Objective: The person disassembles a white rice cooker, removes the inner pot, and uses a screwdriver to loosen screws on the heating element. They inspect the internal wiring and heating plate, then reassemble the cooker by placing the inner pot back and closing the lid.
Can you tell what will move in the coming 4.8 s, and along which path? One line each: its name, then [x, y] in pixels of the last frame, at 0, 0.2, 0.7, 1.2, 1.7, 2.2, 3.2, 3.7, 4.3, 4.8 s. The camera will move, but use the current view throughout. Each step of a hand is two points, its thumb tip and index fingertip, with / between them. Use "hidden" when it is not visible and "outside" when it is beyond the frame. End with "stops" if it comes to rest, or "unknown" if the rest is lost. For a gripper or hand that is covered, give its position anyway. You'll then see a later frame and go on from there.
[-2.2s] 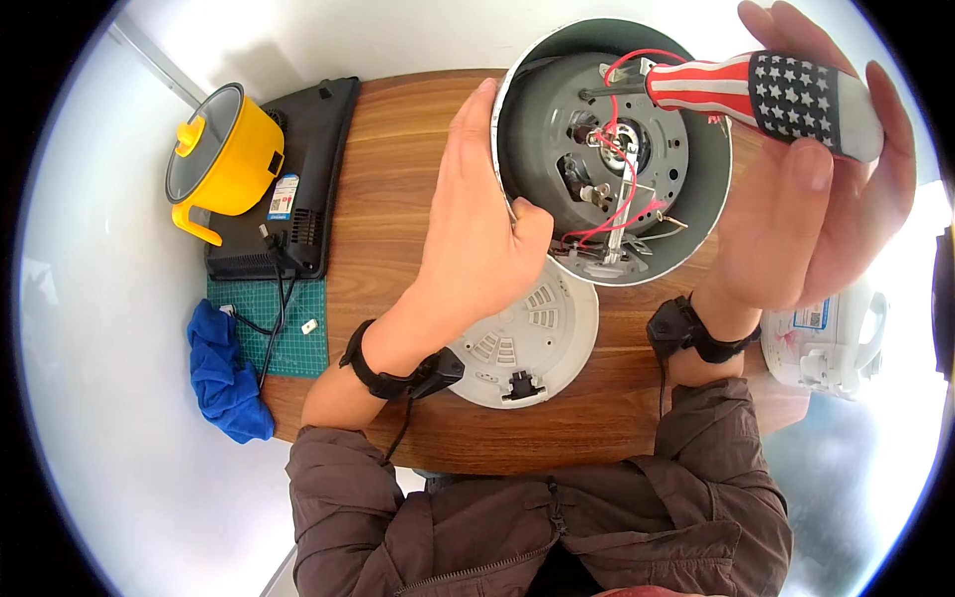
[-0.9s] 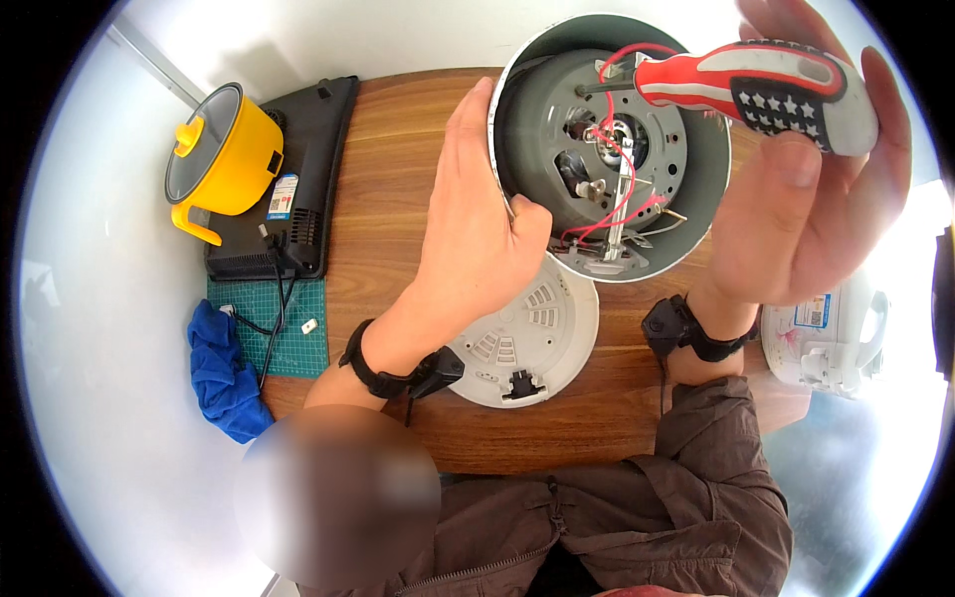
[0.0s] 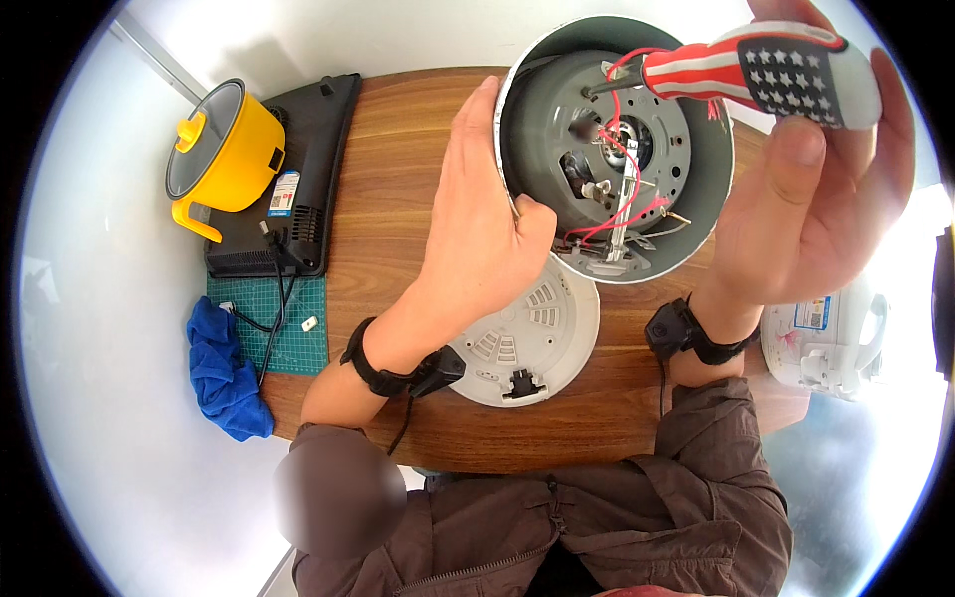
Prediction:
screwdriver with stars-and-stripes handle: [734, 72] [743, 90] [735, 95] [723, 79] [723, 84] [740, 93] [727, 90] [743, 91] [745, 100] [745, 114]

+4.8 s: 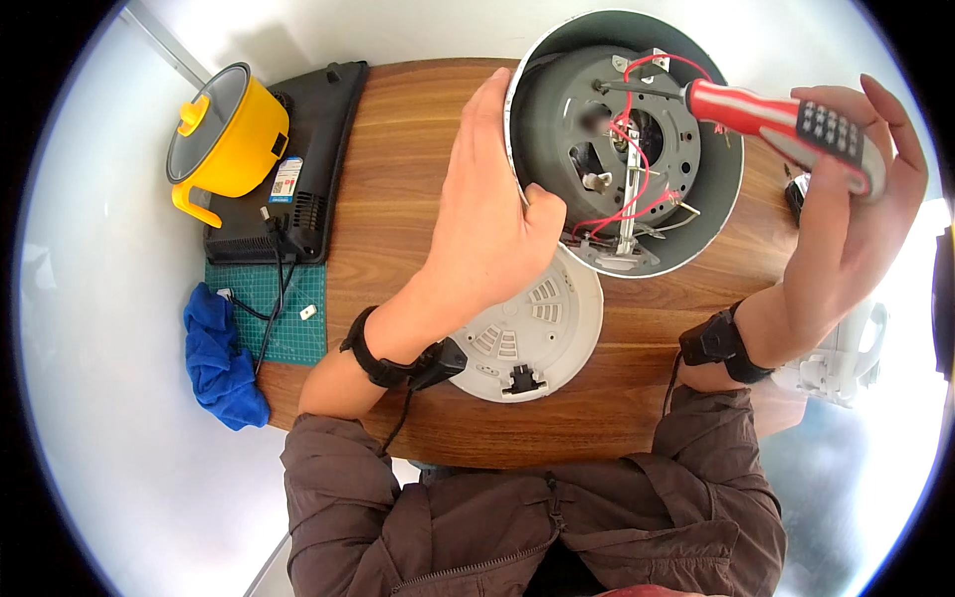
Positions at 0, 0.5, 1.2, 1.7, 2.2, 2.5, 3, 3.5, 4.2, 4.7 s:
white rice cooker body with red wires: [624, 143] [622, 143] [618, 140] [622, 143] [620, 142] [618, 138] [606, 130] [600, 134] [604, 158] [610, 157]
screwdriver with stars-and-stripes handle: [749, 113] [747, 111] [739, 106] [744, 107] [756, 101] [778, 103] [849, 185] [786, 216] [648, 292] [645, 279]
left hand: [527, 182]/[521, 77] [530, 186]/[511, 80] [524, 177]/[517, 80] [529, 185]/[514, 82] [529, 182]/[507, 81] [524, 179]/[507, 81] [503, 168]/[502, 84] [492, 173]/[494, 91] [493, 192]/[492, 97] [505, 182]/[510, 109]
right hand: [836, 137]/[836, 73] [828, 132]/[845, 79] [814, 109]/[825, 81] [800, 147]/[844, 84] [833, 143]/[858, 100] [852, 149]/[876, 111] [887, 209]/[905, 197] [804, 209]/[817, 187] [655, 245]/[669, 231] [737, 211]/[702, 194]

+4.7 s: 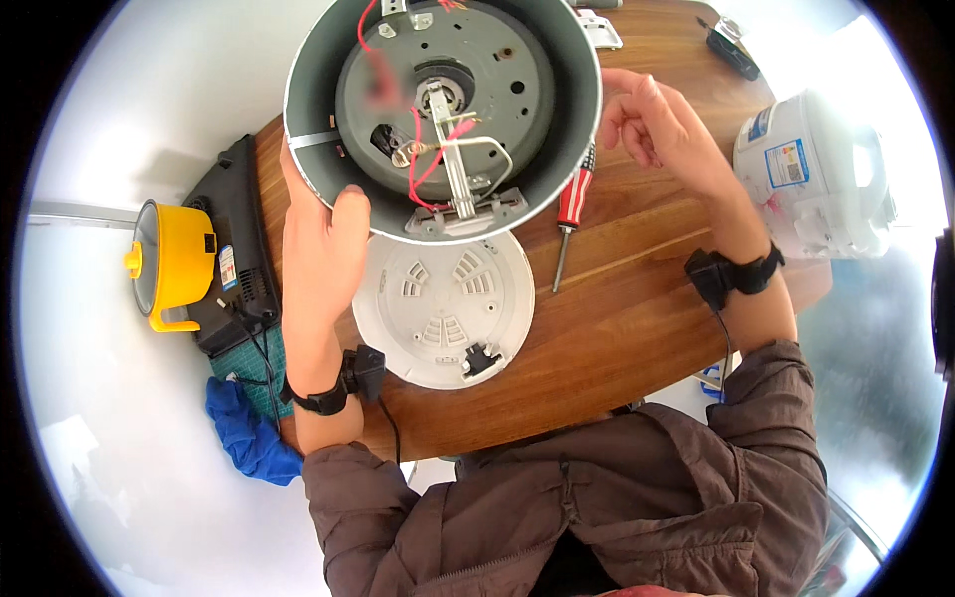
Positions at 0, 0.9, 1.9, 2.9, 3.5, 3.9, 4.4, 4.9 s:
white rice cooker body with red wires: [443, 107] [492, 78] [448, 118] [402, 88] [429, 89] [439, 88] [406, 87] [427, 86]
left hand: [347, 193]/[328, 126] [385, 151]/[329, 54] [360, 153]/[330, 95] [345, 166]/[333, 122] [357, 163]/[347, 116] [343, 166]/[340, 103] [328, 164]/[301, 107] [346, 171]/[306, 112]
right hand: [621, 83]/[585, 85] [581, 97]/[570, 60] [547, 104]/[546, 44] [550, 129]/[548, 118] [582, 43]/[578, 31] [551, 48]/[539, 12] [526, 30]/outside [473, 108]/[461, 90]

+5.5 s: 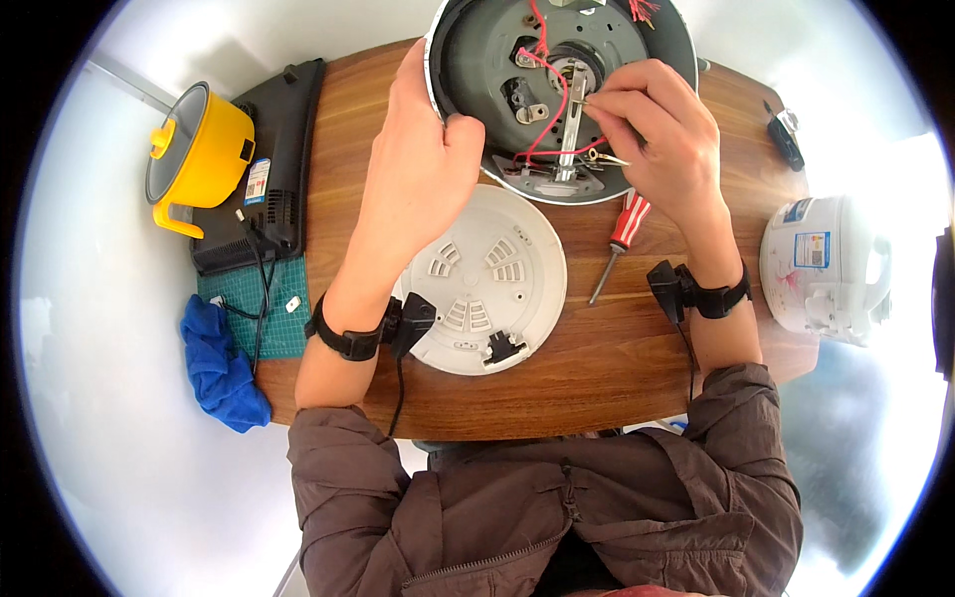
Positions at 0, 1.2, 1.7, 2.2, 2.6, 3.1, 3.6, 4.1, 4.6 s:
white rice cooker body with red wires: [560, 84] [560, 96] [560, 99] [577, 119] [585, 133] [574, 126] [552, 94] [538, 77] [536, 77]
left hand: [456, 122]/[432, 54] [457, 111]/[446, 56] [462, 115]/[450, 66] [502, 80]/[448, 28] [501, 79]/[420, 36] [480, 87]/[445, 33] [449, 80]/[436, 59] [450, 89]/[440, 71] [450, 88]/[439, 69]
right hand: [596, 109]/[604, 105] [598, 103]/[601, 98] [597, 99]/[601, 94] [616, 85]/[617, 79] [615, 82]/[613, 77] [624, 78]/[624, 68] [607, 152]/[619, 136] [583, 156]/[597, 149] [576, 164]/[593, 149]

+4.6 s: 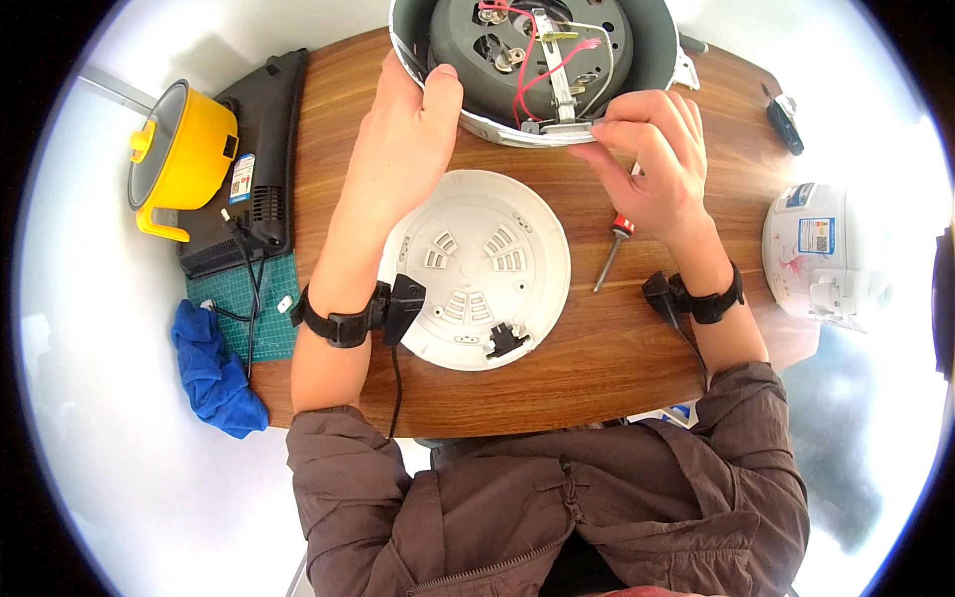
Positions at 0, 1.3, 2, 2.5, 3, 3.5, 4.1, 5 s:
white rice cooker body with red wires: [534, 57] [536, 52] [552, 58] [552, 69] [565, 78] [582, 92] stops
left hand: [442, 70]/[429, 52] [448, 70]/[426, 50] [463, 89]/[445, 46] [469, 108]/[436, 62] [434, 108]/[418, 54] [448, 115]/[432, 60] stops
right hand: [578, 148]/[598, 132] [572, 152]/[597, 128] [659, 80]/[643, 49] [656, 112]/[658, 53] [664, 101]/[672, 76] [609, 120]/[606, 108] [614, 122]/[607, 110] [640, 135]/[609, 112]

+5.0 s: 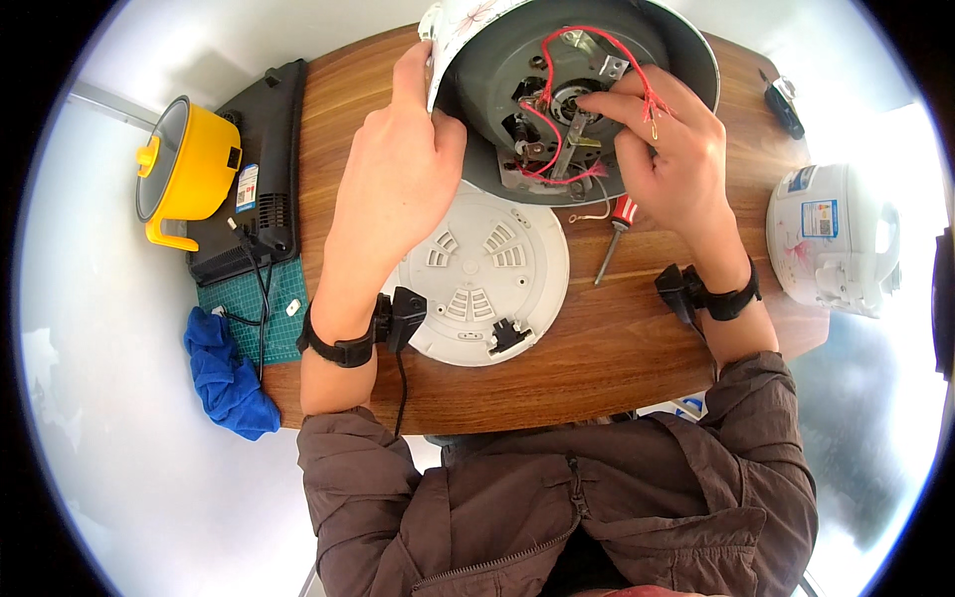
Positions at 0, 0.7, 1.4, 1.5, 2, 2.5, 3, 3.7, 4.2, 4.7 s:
white rice cooker body with red wires: [571, 90] [570, 89] [574, 88] [574, 86] [574, 87] [572, 83] [573, 87] [534, 68] [519, 65] [530, 72]
left hand: [440, 122]/[424, 64] [440, 123]/[424, 62] [450, 128]/[428, 66] [451, 129]/[429, 66] [451, 129]/[427, 66] [449, 128]/[426, 65] [447, 129]/[429, 62] [412, 91]/[424, 74] [406, 86]/[394, 60] [433, 98]/[408, 6]
right hand: [629, 125]/[594, 104] [630, 124]/[594, 100] [636, 122]/[605, 107] [637, 124]/[604, 107] [635, 125]/[604, 107] [630, 123]/[597, 102] [604, 110]/[627, 86] [645, 64]/[706, 13] [619, 86]/[626, 40] [633, 96]/[623, 63]

